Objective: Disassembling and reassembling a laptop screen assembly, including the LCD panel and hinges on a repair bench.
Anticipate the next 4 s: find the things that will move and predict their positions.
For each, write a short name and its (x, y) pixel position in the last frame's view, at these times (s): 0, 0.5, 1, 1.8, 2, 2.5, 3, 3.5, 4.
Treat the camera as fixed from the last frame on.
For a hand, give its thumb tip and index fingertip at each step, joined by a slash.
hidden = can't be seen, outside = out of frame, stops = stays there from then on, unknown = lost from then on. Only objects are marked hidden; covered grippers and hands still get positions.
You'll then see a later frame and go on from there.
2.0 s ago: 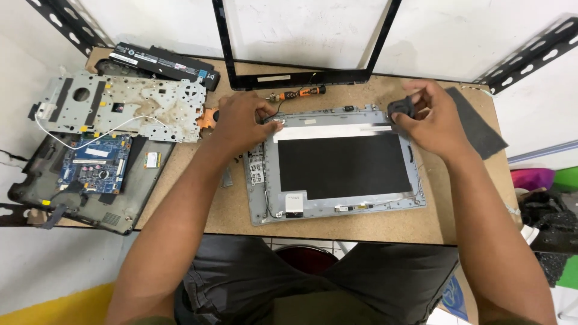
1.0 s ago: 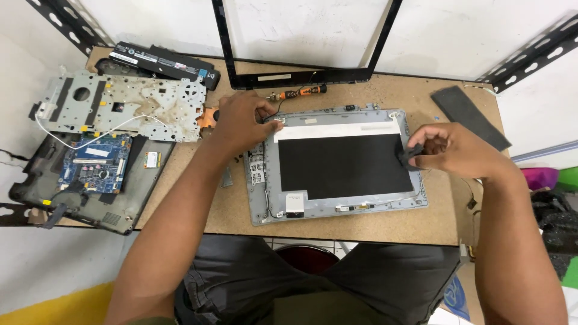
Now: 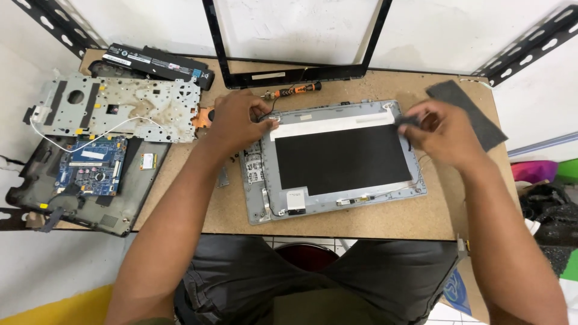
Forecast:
small black cleaning brush: (406, 124) (369, 170) (393, 185) (376, 174) (337, 191) (391, 175) (352, 178) (347, 178) (307, 190)
right hand: (401, 129)/(403, 122) (374, 182)/(368, 163) (393, 197)/(393, 197) (379, 187)/(378, 179) (342, 201)/(337, 196) (400, 188)/(403, 184) (353, 192)/(341, 175) (345, 193)/(335, 189) (308, 200)/(301, 191)

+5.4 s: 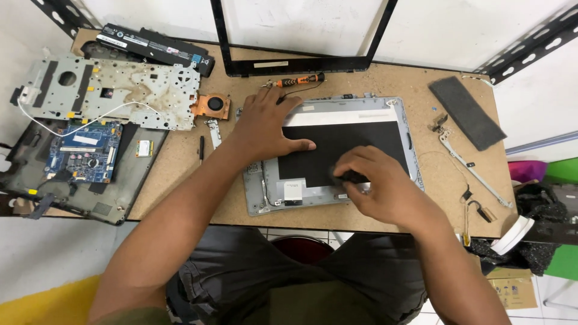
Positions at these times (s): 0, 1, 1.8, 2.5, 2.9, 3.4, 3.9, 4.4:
small black cleaning brush: (347, 176) (280, 189) (274, 182) (273, 175) (275, 169) (283, 144) (279, 141) (281, 153)
left hand: (314, 147)/(300, 101) (312, 146)/(298, 102) (299, 120)/(296, 102) (282, 100)/(296, 93) (273, 101)/(290, 92) (268, 100)/(288, 92) stops
right hand: (351, 185)/(336, 177) (279, 192)/(268, 192) (273, 188)/(264, 186) (273, 180)/(265, 180) (271, 175)/(264, 176) (279, 146)/(272, 145) (274, 144)/(268, 144) (274, 158)/(270, 156)

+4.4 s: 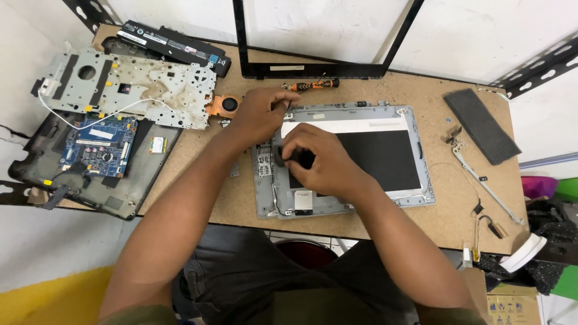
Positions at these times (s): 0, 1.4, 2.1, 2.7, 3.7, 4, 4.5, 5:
small black cleaning brush: (294, 157) (282, 135) (279, 124) (290, 107) (291, 108) (288, 111) (293, 120) (308, 121)
left hand: (281, 101)/(301, 96) (274, 113)/(274, 112) (272, 118)/(272, 116) (269, 108)/(271, 107) (270, 114)/(271, 107) (270, 114)/(272, 108) (271, 115)/(273, 109) (274, 116)/(273, 109)
right hand: (287, 162)/(284, 159) (285, 147)/(281, 137) (279, 134)/(278, 126) (298, 110)/(284, 101) (299, 109)/(288, 108) (297, 114)/(284, 112) (295, 128)/(290, 118) (310, 129)/(307, 114)

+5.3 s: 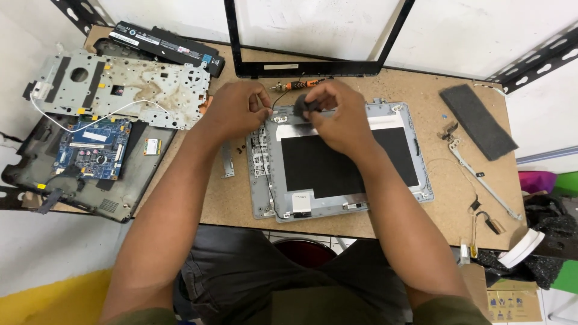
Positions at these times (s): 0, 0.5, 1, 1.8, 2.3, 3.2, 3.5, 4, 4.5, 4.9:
small black cleaning brush: (306, 107) (297, 117) (319, 104) (333, 106) (330, 106) (323, 99) (302, 116) (308, 112) (311, 110) (325, 111)
right hand: (307, 116)/(305, 102) (301, 123)/(295, 114) (320, 109)/(316, 98) (339, 114)/(333, 102) (331, 111)/(325, 106) (328, 106)/(317, 106) (300, 125)/(295, 112) (305, 120)/(299, 107) (311, 117)/(302, 115) (324, 114)/(318, 114)

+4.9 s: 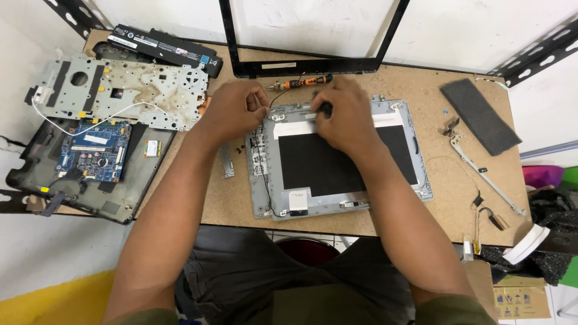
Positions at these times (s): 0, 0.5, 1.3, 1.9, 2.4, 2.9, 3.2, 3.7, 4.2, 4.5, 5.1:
small black cleaning brush: (323, 109) (343, 100) (330, 104) (342, 101) (344, 101) (336, 108) (340, 103) (339, 102) (329, 104) (332, 104) (340, 100)
right hand: (323, 113)/(316, 112) (339, 108)/(332, 98) (327, 114)/(319, 102) (338, 110)/(333, 99) (338, 111)/(338, 100) (329, 116)/(330, 107) (332, 110)/(334, 101) (331, 109)/(331, 101) (321, 112)/(320, 97) (322, 113)/(322, 99) (328, 105)/(331, 95)

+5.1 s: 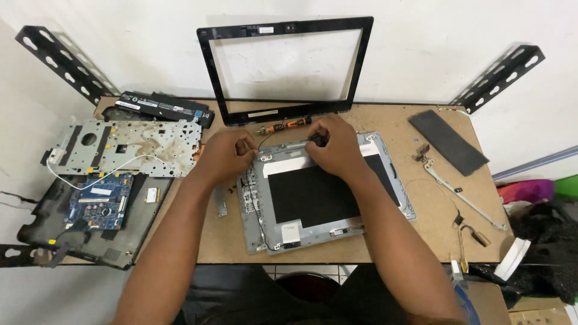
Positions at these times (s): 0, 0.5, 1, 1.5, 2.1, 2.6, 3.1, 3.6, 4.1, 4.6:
small black cleaning brush: (318, 139) (312, 143) (311, 142) (312, 141) (330, 121) (337, 127) (336, 139) (342, 134) stops
left hand: (254, 155)/(256, 149) (255, 154)/(255, 150) (254, 153)/(256, 150) (255, 153)/(257, 149) (354, 243)/(348, 223) (345, 239)/(341, 232) stops
right hand: (308, 144)/(309, 136) (302, 150)/(304, 140) (300, 146)/(302, 137) (302, 145)/(304, 137) (336, 113)/(320, 114) (340, 135)/(328, 119) (336, 138)/(333, 132) (341, 134)/(342, 127) (338, 138)/(341, 135) (340, 145)/(339, 137)

